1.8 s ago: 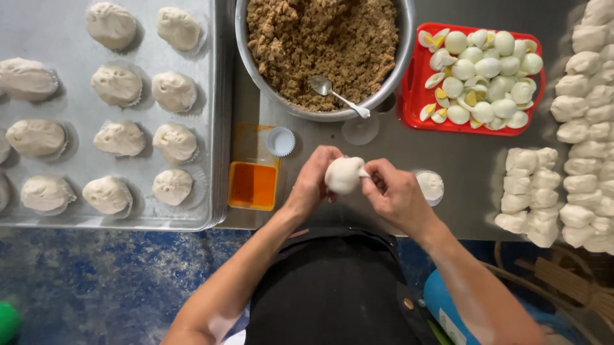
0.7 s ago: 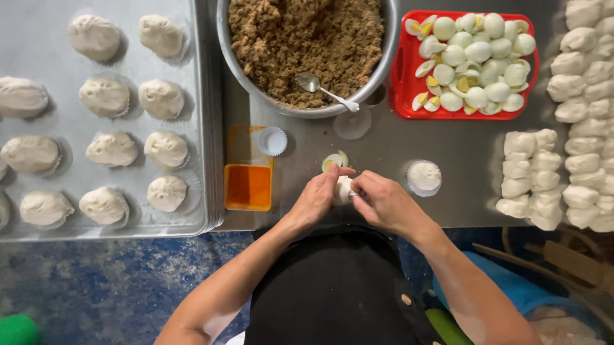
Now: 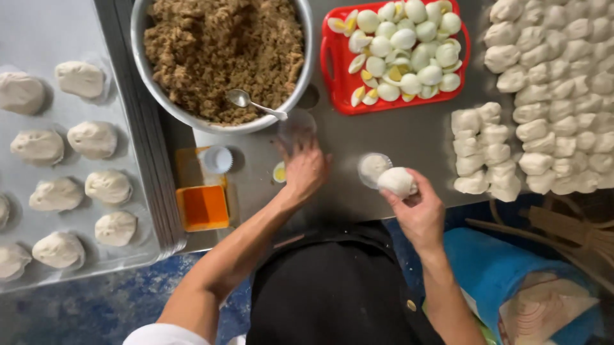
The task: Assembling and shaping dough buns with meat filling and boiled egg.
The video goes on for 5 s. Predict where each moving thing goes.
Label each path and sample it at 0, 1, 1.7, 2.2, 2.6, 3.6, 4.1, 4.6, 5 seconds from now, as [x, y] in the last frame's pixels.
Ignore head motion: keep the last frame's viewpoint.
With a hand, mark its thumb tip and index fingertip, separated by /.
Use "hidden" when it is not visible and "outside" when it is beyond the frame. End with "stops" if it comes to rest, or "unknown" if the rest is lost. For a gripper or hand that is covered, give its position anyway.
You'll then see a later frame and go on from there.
white filled dough bun: [396, 182] [379, 159] [383, 165] hidden hidden hidden hidden hidden [360, 171]
white dough bun in paper liner: [374, 169] [367, 129] stops
white dough piece for a bun: [465, 122] [465, 122] [462, 113] [404, 150] [406, 154] [267, 190] [211, 194] [189, 159] [195, 155]
metal spoon: [252, 103] [252, 103] [252, 103] [252, 103] [252, 103] [252, 103] [228, 104] [232, 111] [243, 117]
thin white paper liner: [298, 127] [379, 168] [379, 178] [376, 184] stops
left hand: [333, 161]/[318, 140] [397, 182]/[390, 171] [404, 185]/[394, 170] [376, 93]/[423, 78] [347, 95]/[401, 54] [251, 183]/[269, 178] [191, 191]/[214, 182] [180, 152]/[184, 142] [185, 151]/[189, 139]
right hand: [386, 192]/[404, 171] [375, 137]/[368, 112] [464, 112]/[472, 102] [445, 134]/[437, 111] [432, 104]/[492, 48] [269, 166]/[259, 144] [230, 115]/[242, 110] [223, 101]/[224, 99] [239, 107]/[240, 114]

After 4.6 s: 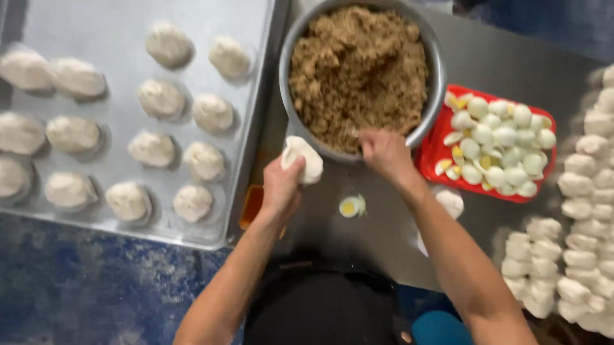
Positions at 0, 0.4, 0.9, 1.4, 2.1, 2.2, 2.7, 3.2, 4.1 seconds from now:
white dough piece for a bun: [303, 160] [319, 159] [354, 119] [314, 145] [359, 143] [359, 144] [349, 150] [381, 188] [366, 189]
metal spoon: [359, 135] [366, 146] [373, 134] [363, 133] [382, 150] [381, 153] [371, 156] [390, 141] [397, 144]
left hand: [302, 152]/[305, 143] [316, 156]/[318, 146] [332, 110]/[350, 109] [309, 138]/[311, 127] [358, 133]/[357, 122] [356, 135]/[354, 122] [350, 142]/[350, 130] [364, 171]/[375, 163] [342, 186]/[345, 165]
right hand: [365, 126]/[363, 124] [372, 137]/[366, 142] [386, 155]/[383, 134] [374, 139]/[368, 140] [391, 173]/[392, 154] [389, 176]/[389, 157] [387, 178]/[387, 159] [395, 159]/[407, 141] [367, 206]/[373, 192]

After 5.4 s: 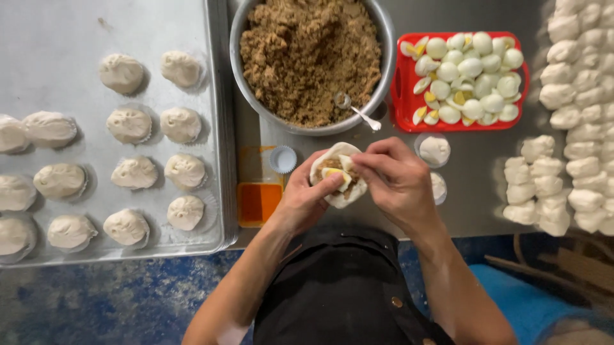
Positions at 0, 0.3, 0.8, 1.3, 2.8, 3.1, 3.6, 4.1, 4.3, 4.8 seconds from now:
white dough piece for a bun: [339, 174] [325, 150] [338, 157] [344, 166] [343, 163] [344, 157] [324, 174] [332, 183] [327, 167] [326, 164]
boiled egg wedge: [345, 163] [324, 136] [344, 149] [352, 159] hidden hidden hidden hidden hidden hidden
boiled egg piece with yolk: [333, 174] [322, 156] [339, 163] [344, 164] hidden hidden hidden hidden hidden hidden
left hand: [339, 177]/[345, 153] [326, 161]/[320, 131] [342, 168]/[334, 137] [347, 171]/[347, 145] [335, 169]/[335, 137] [320, 163]/[337, 141] [302, 193]/[315, 146] [304, 169]/[342, 162] [300, 156]/[336, 146] [302, 155]/[331, 144]
right hand: [358, 166]/[358, 157] [347, 174]/[356, 162] [365, 166]/[367, 158] [365, 173]/[374, 160] [351, 175]/[358, 157] [355, 168]/[362, 152] [347, 184]/[352, 155] [347, 194]/[348, 175] [347, 175]/[348, 155] [340, 174]/[343, 160]

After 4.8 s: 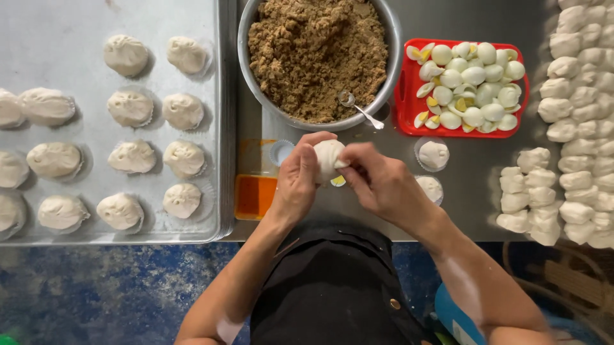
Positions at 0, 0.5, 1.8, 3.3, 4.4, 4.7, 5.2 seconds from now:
white filled dough bun: [432, 189] [432, 189] [432, 189] [432, 189] [432, 189] [432, 189] [410, 185]
white dough bun in paper liner: [433, 154] [433, 154] [433, 154] [433, 154] [433, 154] [430, 140] [343, 100]
white dough piece for a bun: [329, 159] [334, 164] [315, 189] [505, 230] [506, 174] [463, 215] [433, 203]
stack of white paper liners: [281, 152] [281, 152] [281, 152] [477, 186] [462, 159] [455, 163] [455, 163]
left hand: [306, 148]/[334, 141] [314, 154]/[335, 146] [307, 168]/[324, 171] [488, 158]/[476, 175] [479, 166]/[468, 158] [439, 159]/[432, 151] [310, 87]/[334, 103]
right hand: [342, 170]/[346, 156] [341, 176]/[345, 163] [315, 208]/[315, 167] [498, 235]/[498, 227] [483, 182]/[484, 170] [456, 198]/[444, 195] [409, 195]/[403, 180]

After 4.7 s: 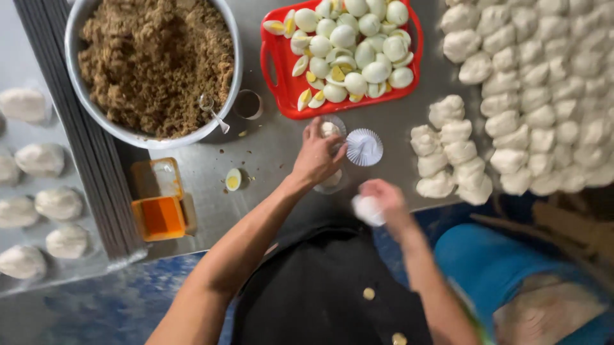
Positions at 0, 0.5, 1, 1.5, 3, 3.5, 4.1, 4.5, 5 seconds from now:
white filled dough bun: [330, 179] [308, 187] outside outside stops
white dough bun in paper liner: [328, 131] [128, 159] outside outside stops
white dough piece for a bun: [369, 208] [346, 204] [15, 141] outside hidden hidden outside stops
white dough piece for a bun: [435, 185] [435, 185] [435, 185] [435, 185] [435, 185] [452, 209] [255, 264] [248, 258] [275, 283]
left hand: [345, 149]/[341, 139] [76, 159]/[130, 157] outside outside unknown
right hand: [370, 187]/[365, 184] [313, 197]/[313, 178] outside outside [469, 165]/[481, 166] [477, 212]/[462, 188] [256, 206]/[272, 107] [247, 262]/[239, 205] [383, 294]/[320, 166]

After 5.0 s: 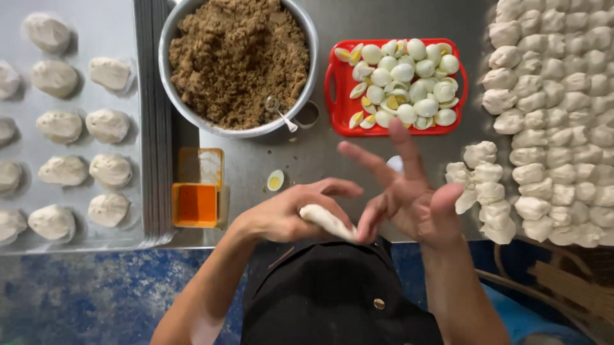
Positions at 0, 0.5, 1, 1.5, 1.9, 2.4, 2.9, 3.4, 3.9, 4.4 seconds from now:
white dough piece for a bun: [327, 222] [314, 237] [265, 192] [238, 154] [237, 150] [252, 103] [216, 125] [246, 105] [235, 115] [236, 159]
metal spoon: [280, 113] [280, 113] [277, 121] [278, 110] [274, 115] [266, 111] [282, 113] [262, 111] [270, 109] [275, 86]
left hand: [333, 232]/[348, 219] [313, 250]/[329, 246] [263, 201]/[274, 188] [226, 154]/[235, 149] [224, 143]/[232, 136] [228, 93]/[246, 85] [200, 110]/[208, 105] [226, 100]/[242, 94] [225, 103]/[226, 95] [231, 155]/[235, 142]
right hand: [434, 191]/[393, 124] [381, 190]/[329, 150] [287, 128]/[295, 116] [281, 110]/[279, 107] [281, 114]/[281, 119] [280, 125]/[268, 105] [286, 107]/[285, 109] [273, 130]/[258, 109] [277, 125]/[273, 109] [293, 178]/[303, 169]

